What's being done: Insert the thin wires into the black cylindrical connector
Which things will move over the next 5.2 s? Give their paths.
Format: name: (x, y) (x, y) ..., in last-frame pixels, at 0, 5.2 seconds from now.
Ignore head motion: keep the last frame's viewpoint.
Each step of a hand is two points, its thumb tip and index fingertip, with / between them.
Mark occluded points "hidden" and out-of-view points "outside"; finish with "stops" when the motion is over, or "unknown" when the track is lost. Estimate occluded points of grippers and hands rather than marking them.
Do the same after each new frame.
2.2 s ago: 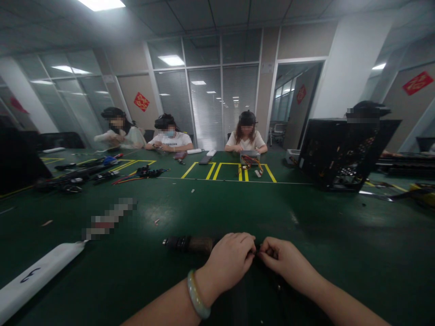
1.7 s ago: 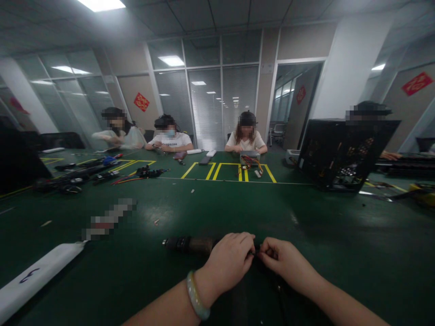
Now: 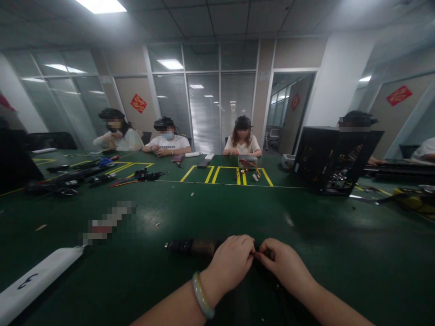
black cylindrical connector body: (211, 247) (297, 254)
left hand: (251, 256)/(255, 254) (277, 292)/(281, 249)
right hand: (260, 254)/(262, 259) (324, 281)/(312, 261)

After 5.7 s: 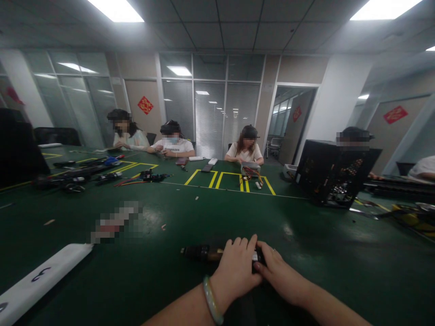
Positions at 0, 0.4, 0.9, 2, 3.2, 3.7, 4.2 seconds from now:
black cylindrical connector body: (223, 254) (223, 255) (213, 255) (211, 254) (217, 260) stops
black cable with thin wires: hidden (287, 268) (266, 262) (270, 261) (271, 268) stops
left hand: (263, 275)/(259, 238) (265, 269)/(265, 251) (254, 262)/(253, 254) (253, 258)/(248, 247) (257, 264)/(259, 261) stops
right hand: (258, 265)/(253, 244) (288, 283)/(295, 286) (262, 263)/(265, 269) (273, 277)/(273, 276) (268, 268)/(271, 272) stops

